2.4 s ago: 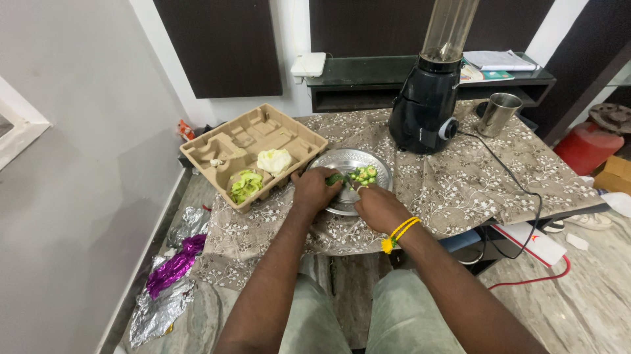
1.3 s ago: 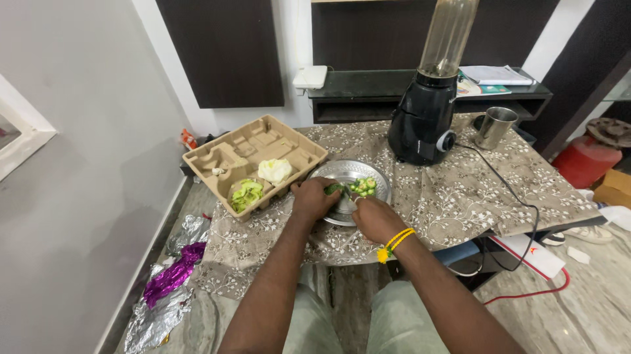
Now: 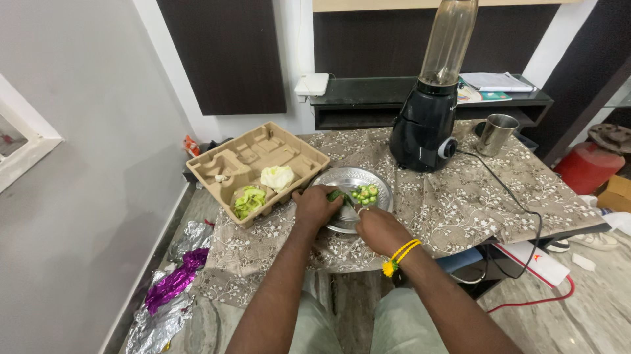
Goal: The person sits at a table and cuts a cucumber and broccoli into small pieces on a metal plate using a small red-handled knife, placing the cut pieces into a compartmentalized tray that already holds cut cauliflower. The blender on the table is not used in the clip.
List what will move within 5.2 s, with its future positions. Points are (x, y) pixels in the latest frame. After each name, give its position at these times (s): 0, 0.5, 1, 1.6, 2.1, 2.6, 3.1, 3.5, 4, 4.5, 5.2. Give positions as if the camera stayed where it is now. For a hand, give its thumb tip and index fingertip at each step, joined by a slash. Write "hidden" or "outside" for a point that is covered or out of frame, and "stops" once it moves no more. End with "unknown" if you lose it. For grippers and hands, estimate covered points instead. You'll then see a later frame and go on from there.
small red-handled knife: (352, 204) (354, 206) (364, 200) (369, 199) (378, 208) (368, 199) (363, 201) (364, 199) (363, 202) stops
left hand: (343, 200)/(337, 194) (343, 198)/(335, 190) (340, 197)/(334, 187) (344, 207)/(333, 188) stops
right hand: (359, 224)/(362, 216) (365, 227)/(366, 223) (372, 218)/(376, 215) (382, 214)/(385, 212) (395, 215)/(387, 204) (380, 211)/(385, 213) (375, 212)/(374, 209) (374, 210)/(375, 209) (371, 213)/(369, 208) (371, 213)/(372, 213) (368, 216)/(372, 218)

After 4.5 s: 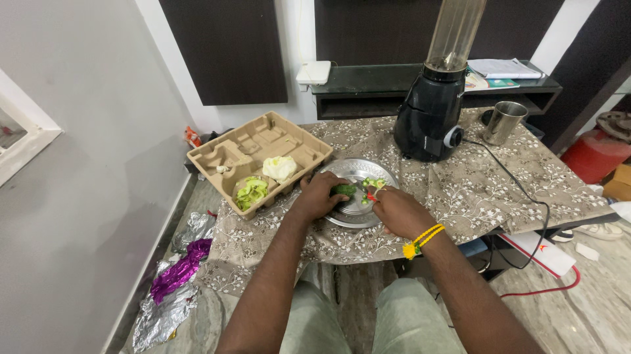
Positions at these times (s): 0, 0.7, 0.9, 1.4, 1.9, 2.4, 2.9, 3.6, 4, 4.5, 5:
left hand: (347, 202)/(347, 185) (348, 201)/(347, 186) (348, 200)/(347, 184) (349, 199)/(346, 183) (348, 197)/(345, 183) (347, 197)/(346, 182) (348, 197)/(346, 182) (346, 189)/(343, 177) (344, 198)/(340, 175) (343, 200)/(343, 174) (343, 200)/(344, 170)
right hand: (376, 203)/(377, 203) (372, 206)/(377, 208) (374, 210)/(379, 210) (374, 212)/(373, 205) (372, 212)/(375, 209) (371, 211)/(373, 210) (371, 212)/(374, 211) (385, 205)/(388, 205) (383, 209)/(394, 213) (384, 207)/(393, 208) (384, 207)/(391, 207)

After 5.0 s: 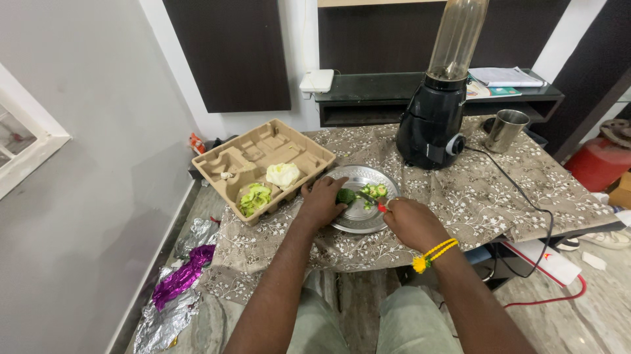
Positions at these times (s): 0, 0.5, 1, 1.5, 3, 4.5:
left hand: (345, 209)/(346, 179) (348, 206)/(344, 189) (350, 193)/(352, 189) (348, 205)/(351, 189) (349, 200)/(345, 189) (350, 200)/(346, 192)
right hand: (386, 216)/(394, 216) (390, 208)/(390, 209) (384, 215)/(390, 218) (384, 217)/(388, 223) (374, 219)/(370, 212) (368, 222)/(368, 218)

